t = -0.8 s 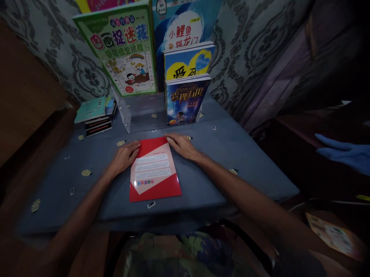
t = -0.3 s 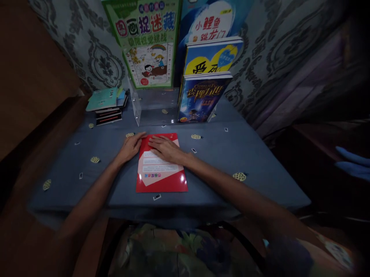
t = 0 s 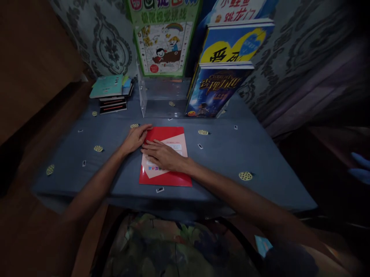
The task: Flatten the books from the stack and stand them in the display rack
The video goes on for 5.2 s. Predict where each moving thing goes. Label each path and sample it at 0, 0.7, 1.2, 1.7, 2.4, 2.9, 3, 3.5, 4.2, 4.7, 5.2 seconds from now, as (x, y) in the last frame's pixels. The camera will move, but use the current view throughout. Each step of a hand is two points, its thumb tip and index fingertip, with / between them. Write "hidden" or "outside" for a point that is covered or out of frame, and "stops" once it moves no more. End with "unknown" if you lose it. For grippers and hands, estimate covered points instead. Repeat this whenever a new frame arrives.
red picture book: (165, 155) (165, 155) (165, 155) (165, 155) (165, 155) (165, 155) (165, 155) (165, 155) (165, 155) (166, 161) (166, 189)
left hand: (147, 131)/(153, 126) (151, 136)/(155, 130) (152, 136)/(157, 130) (156, 156)/(161, 142) (145, 188)/(160, 176) (182, 204)/(197, 186) (185, 206)/(199, 187) (158, 203)/(167, 185) (152, 194)/(161, 179) (151, 189)/(162, 175) (139, 212)/(154, 199)
right hand: (145, 157)/(139, 152) (142, 178)/(138, 165) (172, 147)/(167, 137) (174, 144)/(168, 135) (174, 144)/(169, 135) (175, 144)/(168, 135) (175, 144)/(168, 135) (173, 145)/(167, 136) (160, 141)/(158, 131) (172, 178)/(168, 154) (191, 207)/(177, 186)

